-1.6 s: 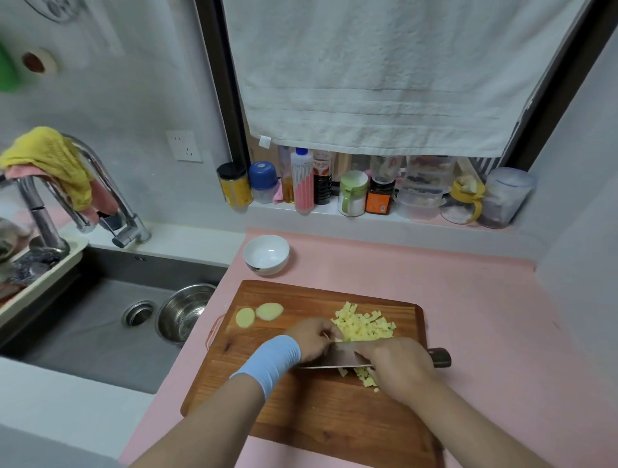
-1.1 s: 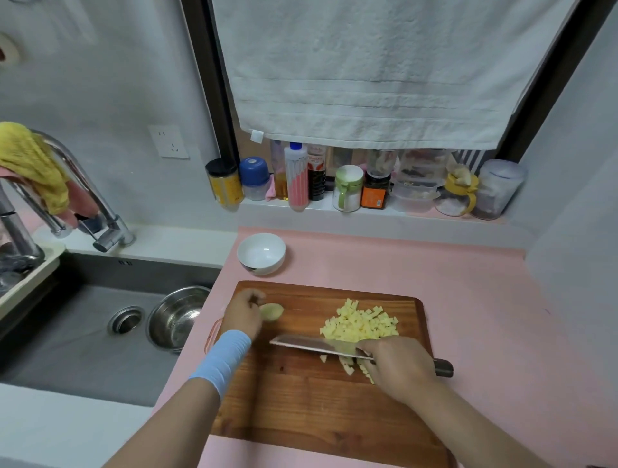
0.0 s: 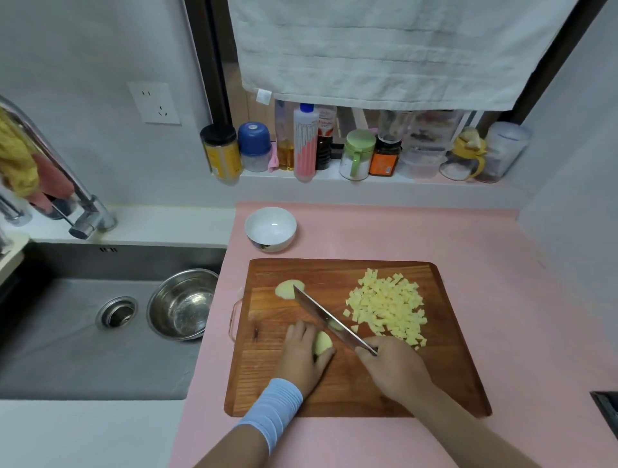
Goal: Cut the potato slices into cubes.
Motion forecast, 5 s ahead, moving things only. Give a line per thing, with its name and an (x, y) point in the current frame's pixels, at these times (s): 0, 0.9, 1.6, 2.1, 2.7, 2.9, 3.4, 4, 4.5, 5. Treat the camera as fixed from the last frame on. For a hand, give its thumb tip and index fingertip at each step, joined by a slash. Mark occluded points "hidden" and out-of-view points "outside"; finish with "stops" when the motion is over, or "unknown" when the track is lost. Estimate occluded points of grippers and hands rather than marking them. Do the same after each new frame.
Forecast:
steel cleaver with dark handle: (340, 326) (341, 347) (331, 329) (344, 349) (327, 330) (326, 333) (337, 349) (315, 333) (343, 301) (357, 309)
potato slice: (322, 343) (326, 336) (326, 338) (327, 341) (325, 340) (324, 342) (327, 349) (332, 349) (337, 348) (331, 341)
left hand: (330, 349)/(320, 335) (328, 349)/(330, 348) (326, 351)/(323, 353) (326, 351)/(324, 353) (325, 351)/(320, 356) (323, 353)/(320, 355) (324, 353)/(322, 354) (323, 353)/(322, 356) (334, 350)/(340, 339) (331, 345)/(332, 322)
right hand: (358, 344)/(354, 350) (363, 356)/(360, 361) (349, 344)/(349, 359) (365, 360)/(360, 368) (347, 348)/(359, 367) (345, 348)/(352, 366) (358, 363)/(375, 385) (333, 346)/(342, 364) (362, 315)/(367, 334) (374, 322)/(383, 342)

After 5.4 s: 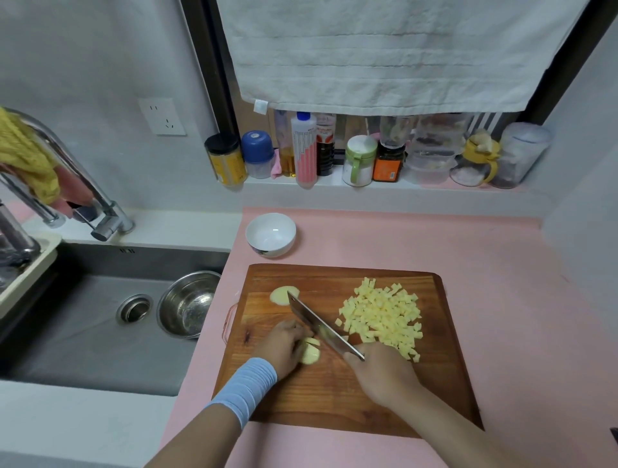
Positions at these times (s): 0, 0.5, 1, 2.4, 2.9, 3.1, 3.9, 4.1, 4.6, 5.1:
steel cleaver with dark handle: (331, 335) (336, 335) (327, 344) (316, 351) (307, 346) (311, 359) (299, 344) (300, 347) (305, 364) (301, 353)
potato slice: (310, 351) (309, 352) (305, 354) (308, 352) (304, 352) (305, 350) (300, 358) (300, 359) (304, 349) (295, 365)
left hand: (307, 342)/(312, 331) (309, 360)/(315, 331) (315, 361)/(297, 352) (309, 364)/(306, 368) (305, 365)/(303, 368) (306, 365)/(306, 366) (299, 366)/(299, 369) (300, 366)/(300, 368) (300, 366)/(300, 369) (298, 366)/(293, 362)
right hand: (347, 349)/(357, 371) (352, 348)/(351, 358) (343, 359)/(348, 381) (331, 368)/(335, 393) (322, 362)/(321, 373) (325, 375)/(321, 383) (314, 363)/(319, 385) (313, 362)/(317, 385) (323, 383)/(328, 410) (319, 369)/(326, 392)

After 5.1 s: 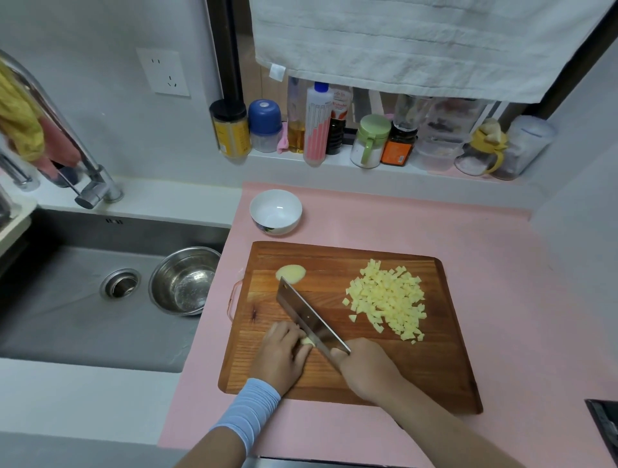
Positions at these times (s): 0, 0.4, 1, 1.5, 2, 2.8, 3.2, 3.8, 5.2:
steel cleaver with dark handle: (318, 329) (323, 312) (328, 334) (346, 306) (351, 300) (329, 339) (382, 316) (367, 300) (336, 321)
potato slice: (307, 341) (314, 331) (316, 330) (318, 329) (316, 329) (333, 319) hidden hidden hidden
potato slice: (291, 273) (291, 273) (291, 273) (291, 273) (291, 273) (291, 273) (292, 273) (298, 279) (321, 324)
left hand: (309, 342)/(303, 338) (291, 319)/(291, 322) (298, 308)/(319, 308) (312, 312)/(320, 304) (300, 324)/(310, 310) (252, 305)/(265, 293) (280, 285)/(280, 268) (306, 284)/(297, 262) (318, 330)/(319, 332)
right hand: (335, 345)/(343, 367) (341, 327)/(342, 343) (349, 340)/(340, 324) (360, 319)/(366, 336) (367, 311)/(370, 328) (348, 347)/(350, 364) (396, 331)/(398, 354) (381, 316)/(379, 335) (358, 329)/(359, 341)

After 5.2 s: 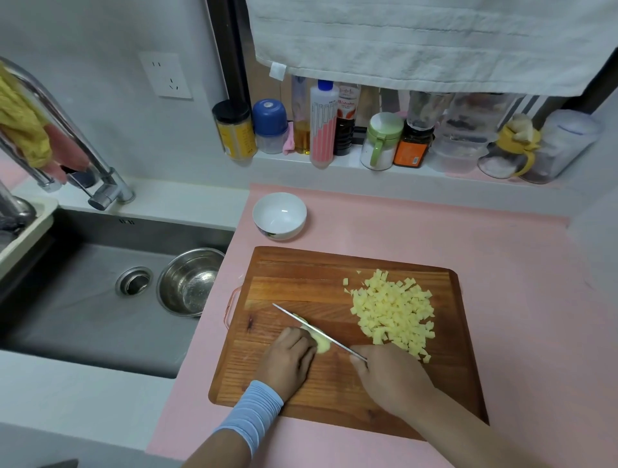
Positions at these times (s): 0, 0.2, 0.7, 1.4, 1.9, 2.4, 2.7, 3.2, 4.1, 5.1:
steel cleaver with dark handle: (329, 339) (322, 330) (324, 347) (310, 330) (323, 348) (309, 335) (317, 330) (361, 337) (354, 325) (356, 322)
potato slice: (317, 338) (317, 338) (311, 337) (314, 341) (316, 340) (313, 344) (311, 346) (314, 349) (317, 344) (310, 349)
left hand: (313, 345)/(314, 347) (312, 344)/(313, 347) (313, 346)/(312, 350) (313, 347)/(309, 353) (312, 348)/(310, 352) (311, 349)/(311, 352) (291, 337)/(299, 338) (323, 322)/(324, 313) (318, 355)/(317, 328) (269, 308)/(276, 308)
right hand: (352, 349)/(353, 361) (343, 344)/(348, 360) (347, 357)/(347, 362) (329, 344)/(332, 359) (343, 363)/(347, 379) (330, 351)/(337, 363) (335, 342)/(349, 367) (400, 349)/(393, 343) (374, 341)/(376, 362) (374, 343)/(370, 358)

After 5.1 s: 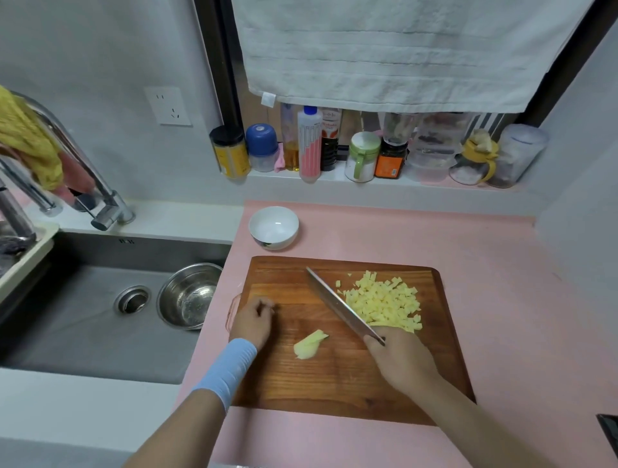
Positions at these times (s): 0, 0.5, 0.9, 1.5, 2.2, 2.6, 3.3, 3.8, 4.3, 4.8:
steel cleaver with dark handle: (350, 315) (341, 329) (330, 333) (320, 340) (316, 331) (313, 343) (303, 334) (298, 342) (311, 334) (317, 349)
left hand: (269, 310)/(276, 309) (297, 328)/(297, 328) (309, 348)/(307, 336) (309, 343)/(306, 348) (305, 349)/(305, 353) (305, 349)/(305, 352) (299, 353)/(299, 357) (297, 354)/(296, 358) (258, 320)/(267, 315) (294, 333)/(319, 331)
right hand: (367, 332)/(365, 346) (356, 345)/(352, 356) (346, 348)/(340, 354) (338, 355)/(338, 371) (331, 346)/(330, 363) (330, 361)/(332, 381) (319, 352)/(319, 369) (314, 361)/(316, 378) (328, 346)/(323, 359) (353, 380)/(342, 356)

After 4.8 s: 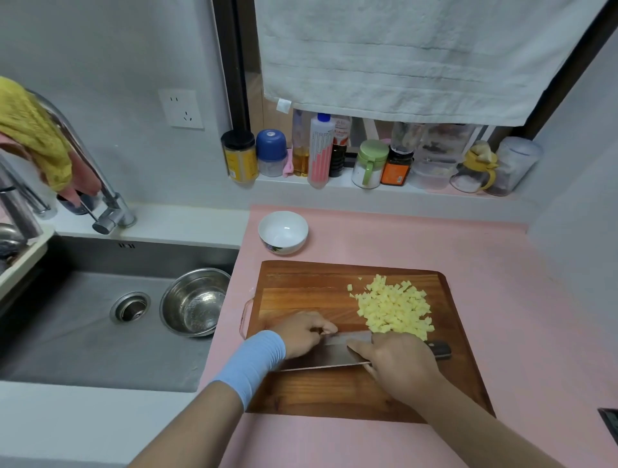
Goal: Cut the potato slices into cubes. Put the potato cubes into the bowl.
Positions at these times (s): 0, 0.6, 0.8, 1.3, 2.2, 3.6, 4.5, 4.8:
steel cleaver with dark handle: (338, 352) (335, 357) (376, 331) (427, 299) (403, 276) (454, 284) (447, 315) (434, 316)
potato slice: (328, 342) (333, 334) (345, 312) hidden hidden hidden hidden hidden
pile of potato cubes: (395, 309) (395, 309) (395, 309) (396, 318) (403, 325) (399, 311) (409, 318) (405, 315)
left hand: (315, 336)/(339, 334) (266, 314)/(279, 303) (292, 318)/(304, 308) (355, 305)/(360, 286) (368, 291)/(380, 291) (389, 266)/(392, 255) (428, 295)/(411, 268) (423, 297)/(407, 271)
right hand: (376, 382)/(364, 359) (357, 370)/(361, 390) (394, 350)/(393, 366) (447, 314)/(455, 339) (419, 283)/(413, 291) (466, 294)/(461, 304) (456, 327)/(453, 338) (446, 321)/(442, 333)

